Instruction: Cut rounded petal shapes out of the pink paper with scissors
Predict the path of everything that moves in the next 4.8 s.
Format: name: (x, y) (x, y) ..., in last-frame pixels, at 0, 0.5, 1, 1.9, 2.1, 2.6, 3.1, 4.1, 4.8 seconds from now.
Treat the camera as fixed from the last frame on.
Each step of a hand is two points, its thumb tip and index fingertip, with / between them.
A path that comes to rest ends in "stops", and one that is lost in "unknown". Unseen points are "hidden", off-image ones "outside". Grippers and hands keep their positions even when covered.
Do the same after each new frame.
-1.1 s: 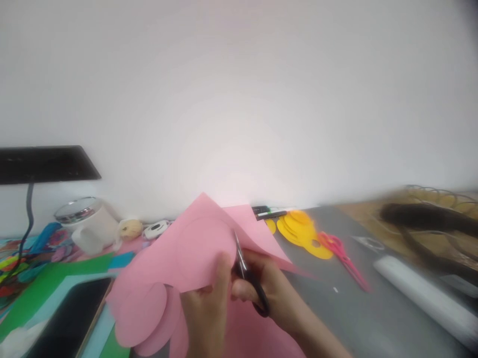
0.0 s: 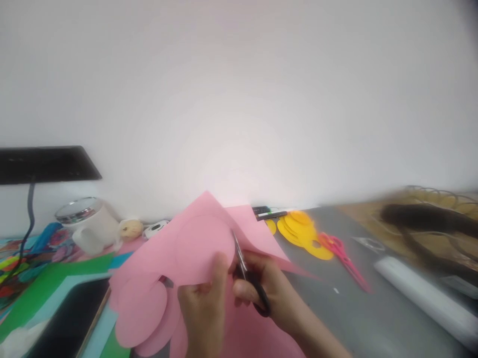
left hand: (226, 253)/(221, 270) (221, 251)/(219, 280) (217, 250)/(218, 269) (227, 253)/(204, 243) (225, 254)/(202, 242) (225, 253)/(202, 241) (225, 253)/(203, 242) (224, 252)/(207, 246) (224, 252)/(222, 261)
right hand: (223, 288)/(233, 281) (224, 288)/(232, 281) (220, 287)/(229, 281) (229, 299)/(238, 281) (231, 293)/(237, 280) (229, 299)/(240, 284) (228, 298)/(240, 283) (228, 294)/(236, 284) (228, 291)/(233, 284)

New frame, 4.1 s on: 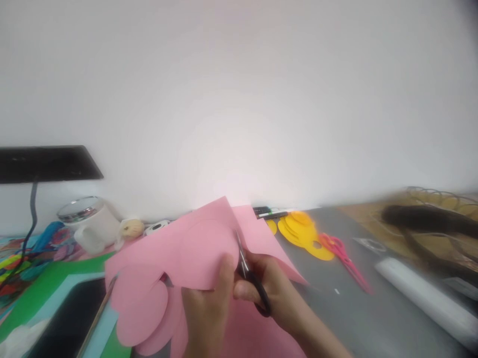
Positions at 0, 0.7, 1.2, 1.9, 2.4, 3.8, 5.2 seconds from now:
left hand: (226, 252)/(209, 246) (225, 252)/(223, 260) (227, 251)/(227, 266) (224, 253)/(223, 275) (224, 250)/(216, 254) (230, 251)/(226, 262) (226, 252)/(220, 259)
right hand: (230, 294)/(238, 284) (230, 290)/(234, 284) (228, 290)/(234, 282) (225, 291)/(233, 279) (221, 298)/(240, 288) (227, 292)/(252, 291) (232, 293)/(241, 285)

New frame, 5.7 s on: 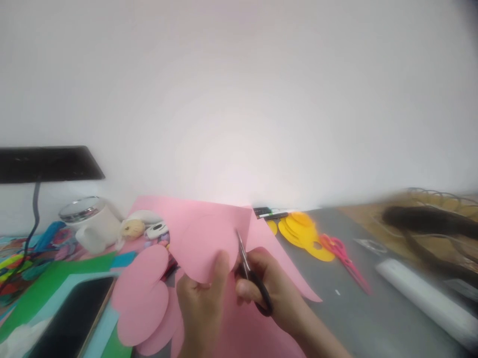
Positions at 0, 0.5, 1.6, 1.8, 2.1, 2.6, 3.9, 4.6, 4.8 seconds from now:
pink paper sheet with traced circle: (206, 244) (206, 242) (208, 246) (214, 244) (214, 244) (215, 241) (214, 237) stops
left hand: (224, 252)/(224, 268) (223, 251)/(223, 271) (227, 250)/(224, 268) (231, 252)/(227, 265) (231, 252)/(227, 268) (230, 251)/(225, 266) (226, 248)/(222, 261) (221, 248)/(215, 259) (229, 251)/(222, 271)
right hand: (227, 293)/(241, 281) (228, 289)/(240, 280) (224, 284)/(244, 284) (227, 283)/(254, 285) (229, 287)/(255, 282) (230, 281)/(254, 281) (236, 285)/(246, 280) (232, 286)/(234, 275) (231, 287)/(235, 277)

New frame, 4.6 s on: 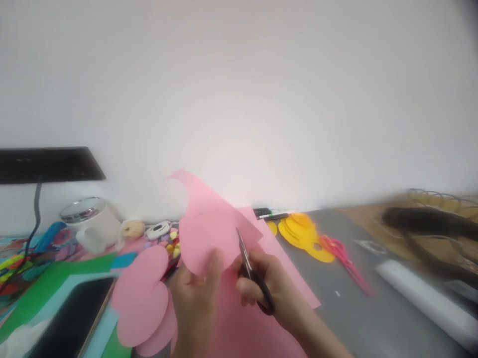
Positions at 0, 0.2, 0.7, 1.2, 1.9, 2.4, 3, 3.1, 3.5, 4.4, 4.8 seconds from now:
left hand: (221, 249)/(215, 260) (229, 252)/(222, 272) (233, 254)/(231, 267) (232, 252)/(231, 264) (232, 256)/(231, 266) (230, 255)/(230, 261) (229, 253)/(227, 265) (229, 253)/(227, 266) (229, 255)/(224, 258) (223, 251)/(213, 256) (228, 250)/(223, 258)
right hand: (232, 287)/(234, 276) (231, 288)/(235, 278) (230, 287)/(247, 284) (229, 291)/(250, 284) (231, 294)/(254, 285) (232, 289)/(255, 285) (230, 289)/(248, 287) (231, 289)/(246, 285) (238, 293)/(246, 286) (225, 295)/(234, 282) (226, 302)/(244, 283)

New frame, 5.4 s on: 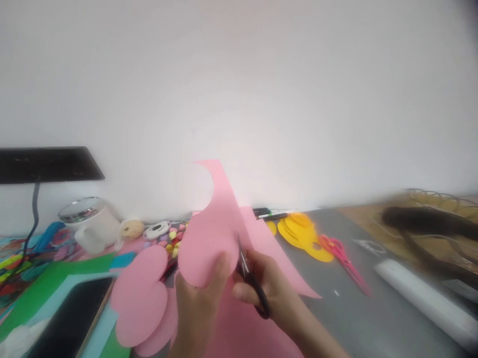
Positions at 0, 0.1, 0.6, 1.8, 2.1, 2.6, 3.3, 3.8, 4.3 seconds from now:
right hand: (226, 296)/(242, 279) (227, 295)/(240, 278) (231, 292)/(240, 278) (228, 294)/(238, 281) (228, 293)/(237, 280) (222, 300)/(231, 281) (231, 295)/(236, 275) stops

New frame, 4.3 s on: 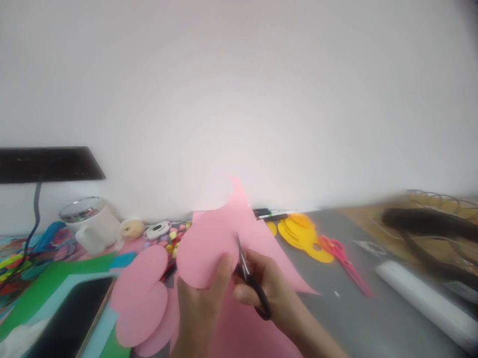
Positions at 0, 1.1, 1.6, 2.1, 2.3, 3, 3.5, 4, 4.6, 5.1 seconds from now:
left hand: (227, 253)/(215, 255) (225, 251)/(219, 266) (230, 251)/(223, 263) (229, 252)/(221, 259) (229, 252)/(222, 258) (228, 253)/(222, 267) (228, 252)/(221, 273) (227, 252)/(222, 276) (224, 247)/(218, 263) (226, 249)/(219, 258)
right hand: (234, 294)/(235, 278) (226, 297)/(239, 284) (225, 303)/(245, 278) (225, 298)/(245, 279) (226, 299)/(244, 279) (235, 292)/(241, 280) (229, 295)/(240, 279) (228, 296)/(240, 281) (225, 298)/(233, 280) (226, 298)/(242, 281)

